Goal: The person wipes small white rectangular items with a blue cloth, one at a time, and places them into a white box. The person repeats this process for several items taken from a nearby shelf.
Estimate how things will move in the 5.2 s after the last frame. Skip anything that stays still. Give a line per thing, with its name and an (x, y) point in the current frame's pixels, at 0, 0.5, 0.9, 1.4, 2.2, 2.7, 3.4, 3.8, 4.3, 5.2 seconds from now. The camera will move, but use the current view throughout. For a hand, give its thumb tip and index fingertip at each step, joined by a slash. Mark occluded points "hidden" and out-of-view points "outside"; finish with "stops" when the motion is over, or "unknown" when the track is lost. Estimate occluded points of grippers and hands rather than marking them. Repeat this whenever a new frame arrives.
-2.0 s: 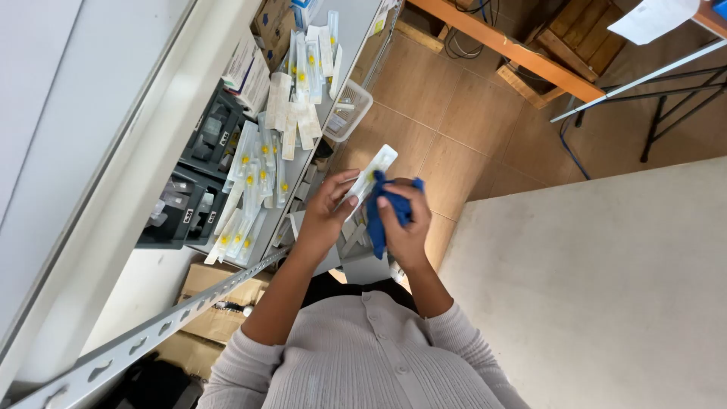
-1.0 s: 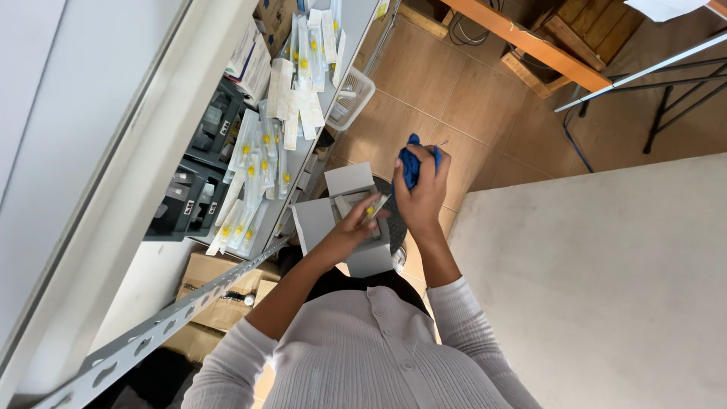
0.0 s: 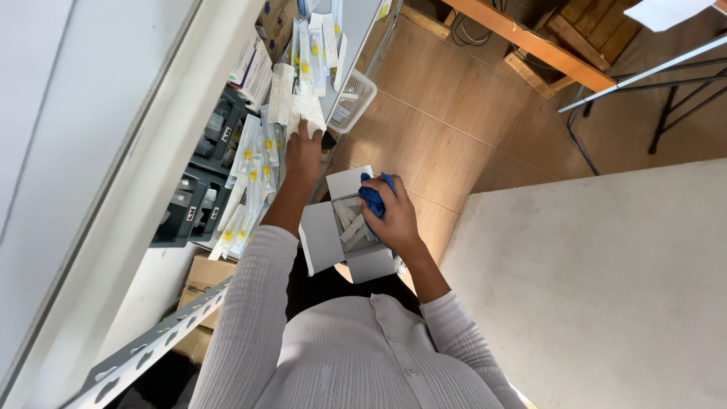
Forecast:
blue cloth: (374, 195) (378, 207) (376, 201) (361, 214) (390, 225) (395, 220) (396, 215) (426, 202) (387, 231) (402, 188)
white packet with yellow needle: (307, 117) (301, 114) (311, 140) (367, 181) (391, 208) (387, 205) (384, 197) (372, 192) (363, 226) (368, 216)
left hand: (312, 154)/(316, 133) (312, 147)/(311, 134) (307, 165)/(300, 157) (340, 200)/(348, 204) (364, 210)/(375, 192) (349, 207)/(366, 198) (357, 201)/(369, 194) (324, 187)/(343, 187) (363, 171)/(368, 170) (338, 187)/(383, 172)
right hand: (360, 201)/(367, 183) (364, 205)/(370, 189) (362, 201)/(367, 183) (344, 217)/(351, 202) (370, 220)/(380, 208) (381, 206)/(393, 195) (387, 201)/(394, 190) (439, 179)/(441, 168) (366, 233)/(381, 209) (391, 177)/(395, 169)

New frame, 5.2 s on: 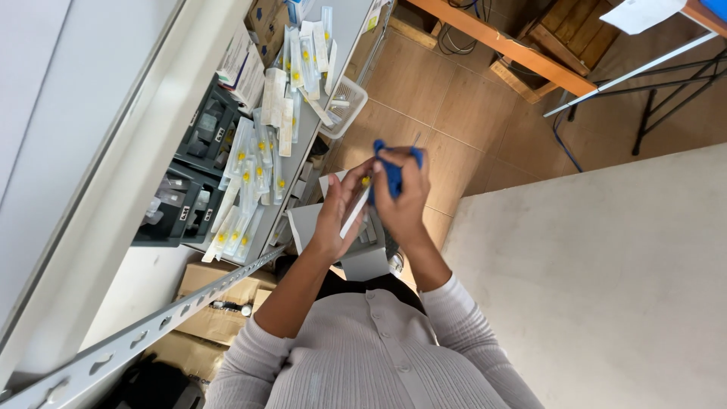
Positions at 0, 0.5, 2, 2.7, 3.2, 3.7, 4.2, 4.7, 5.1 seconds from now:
blue cloth: (391, 174) (396, 162) (386, 205) (395, 203) (389, 206) (391, 198) (365, 199) (389, 193) (352, 219)
white packet with yellow needle: (317, 108) (317, 108) (316, 101) (307, 96) (302, 96) (339, 127) (366, 169) (379, 180) (333, 162)
left hand: (329, 175)/(373, 162) (337, 172)/(375, 167) (327, 131)/(334, 116) (319, 130)/(322, 127) (308, 119)/(308, 101) (331, 147)/(326, 124) (354, 203)/(359, 172) (365, 205)/(370, 188) (333, 171)/(348, 159)
right hand: (379, 164)/(384, 156) (383, 157)/(389, 150) (371, 200)/(374, 189) (382, 193)/(386, 186) (377, 195)/(381, 188) (381, 187)/(386, 178) (348, 207)/(354, 187) (381, 182)/(386, 172) (340, 223)/(340, 208)

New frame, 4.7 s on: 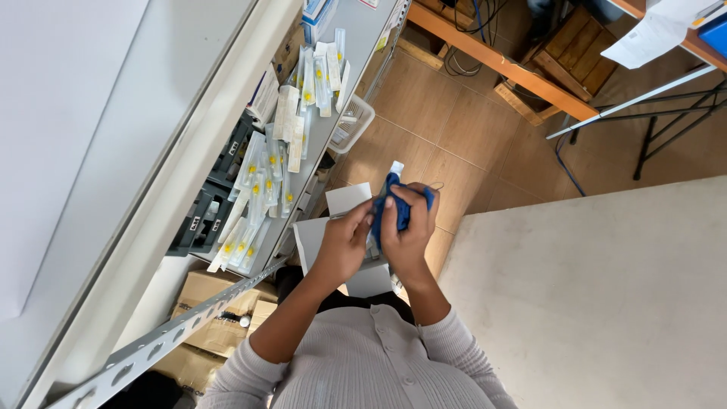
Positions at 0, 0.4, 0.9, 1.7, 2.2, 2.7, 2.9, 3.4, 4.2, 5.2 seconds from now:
blue cloth: (396, 208) (358, 232) (396, 188) (396, 213) (367, 241) (406, 194) (363, 238) (359, 244) (424, 218) (394, 219)
white packet with yellow needle: (387, 195) (344, 176) (376, 208) (359, 199) (357, 203) (367, 235) (363, 195) (365, 180) (364, 222) (364, 214)
left hand: (371, 219)/(376, 202) (342, 184)/(357, 172) (372, 223)/(379, 217) (350, 200)/(364, 196) (347, 190)/(366, 168) (347, 212)/(388, 181) (319, 187)/(369, 160) (325, 175)/(365, 165) (372, 239)/(376, 223) (291, 154)/(281, 144)
right hand: (390, 197)/(395, 188) (347, 235)/(347, 221) (376, 188)/(391, 165) (380, 215)/(390, 197) (354, 243)/(367, 218) (393, 189)/(408, 175) (348, 240)/(353, 223) (349, 236)/(357, 219) (420, 206)/(426, 199) (386, 209)/(392, 200)

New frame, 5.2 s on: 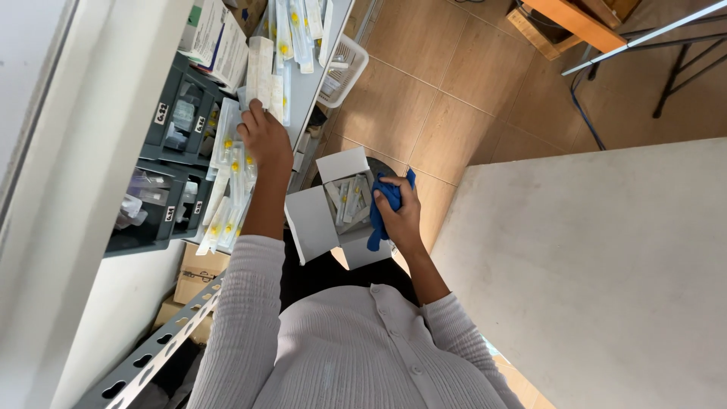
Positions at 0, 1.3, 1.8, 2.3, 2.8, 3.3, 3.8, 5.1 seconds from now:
blue cloth: (386, 203) (380, 193) (391, 188) (345, 238) (371, 228) (408, 197) (400, 189) (388, 220)
white packet with yellow needle: (276, 102) (363, 192) (367, 218) (330, 181) (349, 208) (366, 240) (359, 232) (349, 212)
left hand: (273, 129)/(261, 118) (351, 227)/(354, 209) (351, 244)/(355, 225) (319, 216)/(325, 192) (335, 210)/(346, 200) (363, 225)/(373, 205) (358, 218)/(366, 200) (295, 122)/(294, 96)
right hand: (377, 193)/(384, 182) (360, 190)/(381, 169) (374, 180)/(385, 163) (330, 238)/(332, 220) (357, 229)/(369, 203) (389, 185)/(407, 172) (386, 179)/(397, 166) (373, 217)/(381, 200)

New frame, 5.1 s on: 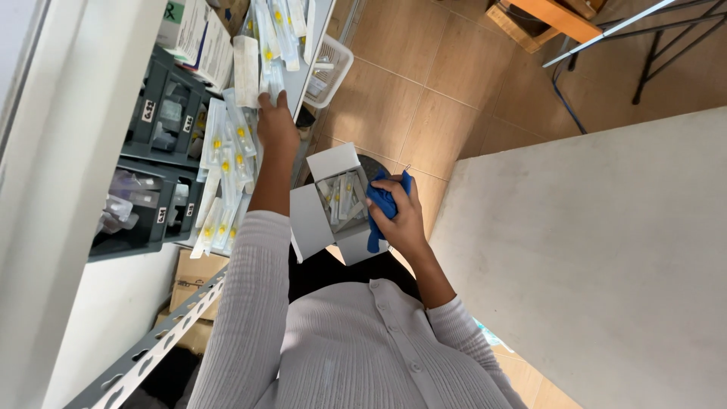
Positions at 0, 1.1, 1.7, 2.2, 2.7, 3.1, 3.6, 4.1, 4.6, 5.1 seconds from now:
blue cloth: (384, 204) (397, 158) (417, 150) (363, 202) (415, 166) (345, 199) (341, 204) (384, 171) (391, 169) (406, 185)
white packet with yellow needle: (276, 89) (370, 189) (356, 180) (325, 173) (334, 164) (359, 162) (358, 166) (342, 169) (341, 185) (346, 197)
left hand: (284, 116)/(281, 89) (365, 198)/(373, 170) (344, 201)/(357, 174) (332, 175)/(315, 131) (290, 157)/(297, 170) (324, 172)/(330, 184) (318, 176)/(323, 188) (309, 179)/(312, 195) (313, 188)/(314, 202) (317, 195)/(317, 204)
right hand: (369, 202)/(375, 184) (380, 152)/(391, 135) (405, 139)/(421, 124) (348, 209)/(351, 186) (394, 160)/(413, 142) (331, 195)/(334, 181) (329, 202)/(330, 184) (379, 157)/(384, 143) (384, 154)/(387, 143) (399, 169)/(403, 162)

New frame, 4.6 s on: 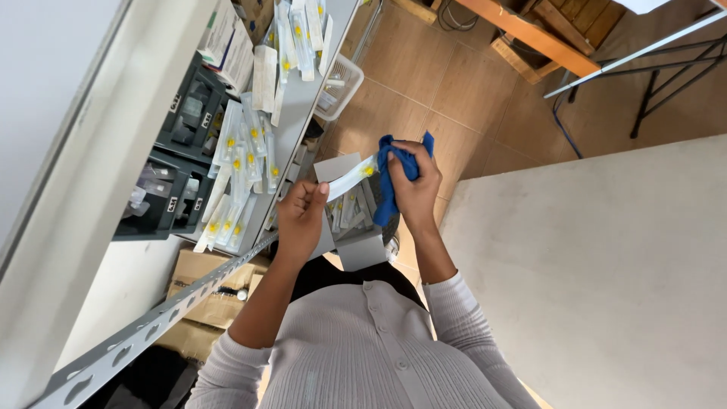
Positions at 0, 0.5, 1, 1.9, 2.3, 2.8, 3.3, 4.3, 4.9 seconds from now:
blue cloth: (399, 170) (411, 190) (397, 204) (402, 188) (408, 186) (375, 158) (376, 158) (362, 190) (381, 161)
white packet with yellow needle: (326, 44) (326, 44) (326, 44) (326, 44) (344, 32) (388, 124) (368, 154) (325, 138) (347, 176)
left hand: (323, 184)/(323, 198) (325, 193)/(325, 202) (354, 191)/(351, 179) (332, 60)/(331, 55) (330, 50)/(330, 36) (360, 158)/(365, 139) (344, 184)/(353, 176) (315, 164)/(314, 166) (340, 197)/(344, 173)
right hand: (393, 156)/(397, 145) (405, 174)/(410, 168) (389, 190)/(394, 181) (395, 179)/(399, 169) (400, 176)/(404, 168) (368, 163)/(385, 130) (371, 151)/(387, 131) (339, 197)/(346, 179) (372, 153)/(377, 137)

